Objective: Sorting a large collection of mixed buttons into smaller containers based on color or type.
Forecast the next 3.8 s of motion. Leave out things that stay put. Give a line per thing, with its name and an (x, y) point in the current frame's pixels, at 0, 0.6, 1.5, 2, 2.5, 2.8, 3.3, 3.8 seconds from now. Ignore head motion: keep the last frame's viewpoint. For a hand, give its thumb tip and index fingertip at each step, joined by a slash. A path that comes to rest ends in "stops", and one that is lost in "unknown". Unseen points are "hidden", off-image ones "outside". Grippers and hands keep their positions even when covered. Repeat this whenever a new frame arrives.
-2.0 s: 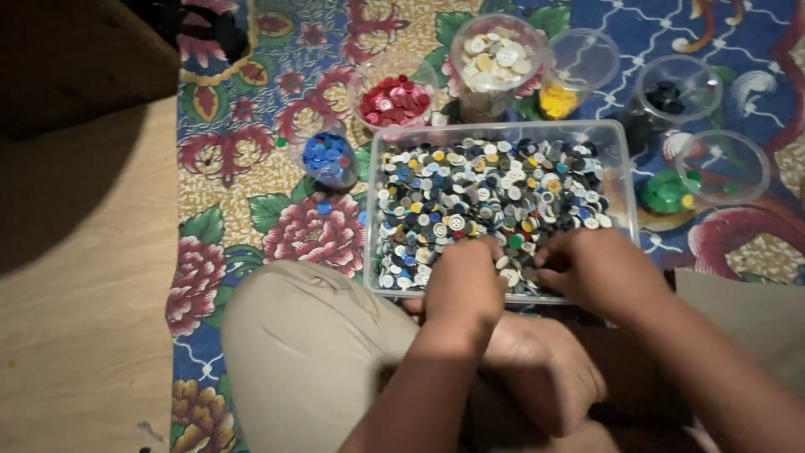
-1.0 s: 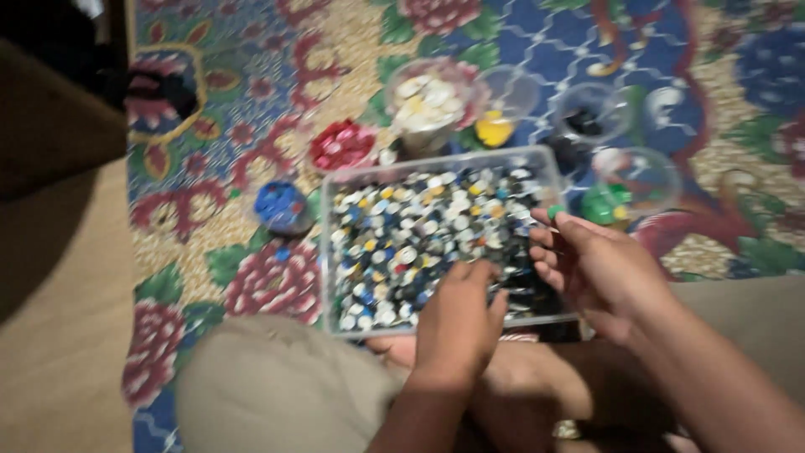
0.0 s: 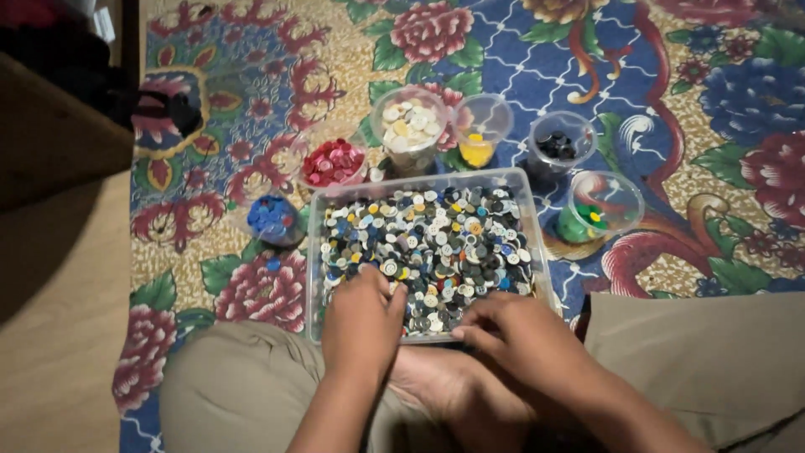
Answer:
left hand: (399, 293)/(381, 301) (443, 321)/(435, 327) (427, 310)/(402, 282) (463, 326)/(423, 281) (452, 313)/(426, 278) (456, 308)/(427, 274) (463, 313)/(428, 276) (451, 309)/(424, 288)
right hand: (461, 335)/(467, 333) (483, 354)/(483, 348) (466, 315)/(457, 288) (478, 301)/(464, 274) (474, 310)/(470, 302) (476, 300)/(470, 297) (475, 306)/(467, 292) (475, 286)/(465, 280)

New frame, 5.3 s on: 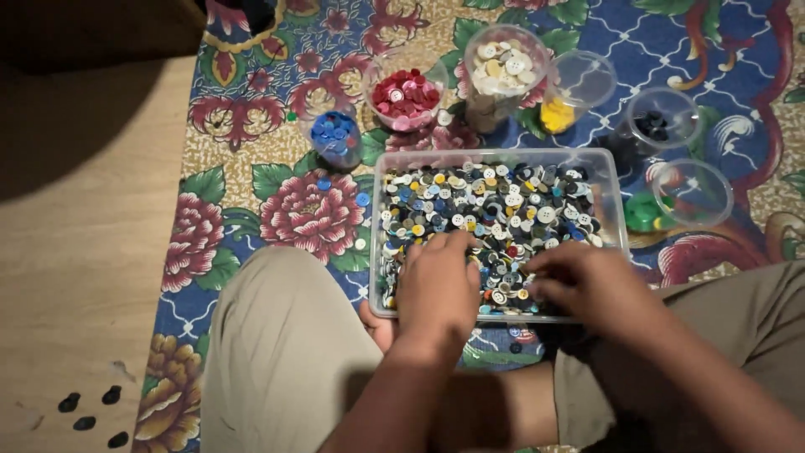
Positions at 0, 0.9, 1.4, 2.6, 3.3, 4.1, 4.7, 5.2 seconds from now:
yellow button: hidden (534, 203) (602, 212) hidden (608, 251) (609, 259) (609, 265) (611, 213)
yellow button: hidden hidden hidden hidden (517, 264) hidden hidden (601, 204)
left hand: (468, 272)/(473, 246) (477, 300)/(482, 285) (521, 256)/(518, 267) (517, 256)/(535, 244) (489, 288)/(494, 261) (511, 270)/(515, 263) (520, 279)/(518, 278) (546, 271)/(527, 213)
right hand: (540, 292)/(530, 273) (541, 210)/(542, 201) (604, 219)/(593, 210) (575, 225)/(580, 217) (624, 231)/(592, 214) (620, 224)/(586, 214) (609, 246)/(578, 245) (626, 187)/(594, 188)

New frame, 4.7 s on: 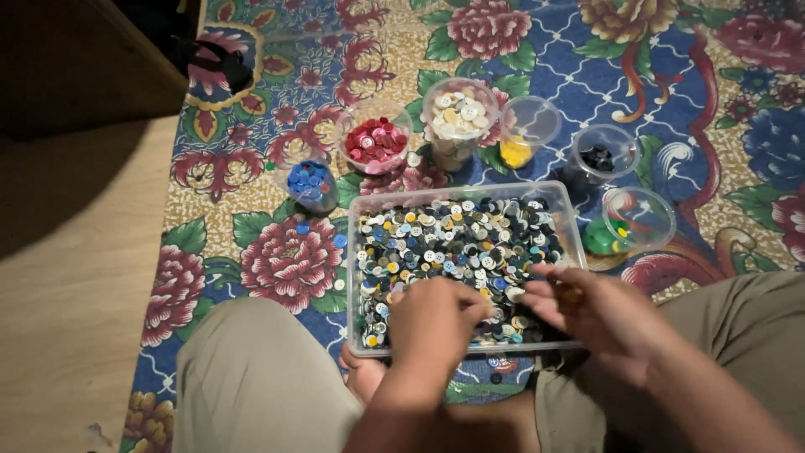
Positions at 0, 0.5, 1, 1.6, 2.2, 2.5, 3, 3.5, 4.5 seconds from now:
yellow button: (567, 292) (564, 242) (565, 111) hidden hidden hidden hidden hidden hidden
yellow button: hidden (554, 234) (554, 106) hidden hidden hidden hidden hidden hidden
left hand: (484, 310)/(483, 309) (507, 301)/(487, 246) (494, 316)/(484, 271) (456, 296)/(418, 250) (457, 287)/(424, 241) (465, 316)/(453, 281) (444, 279)/(424, 244) (408, 306)/(403, 281) (419, 283)/(412, 281)
right hand: (565, 274)/(538, 273) (575, 217)/(548, 219) (596, 70)/(560, 103) (540, 248)/(512, 263) (538, 283)/(506, 256) (501, 331)/(488, 290) (518, 303)/(503, 287) (526, 311)/(513, 298) (481, 295)/(464, 264)

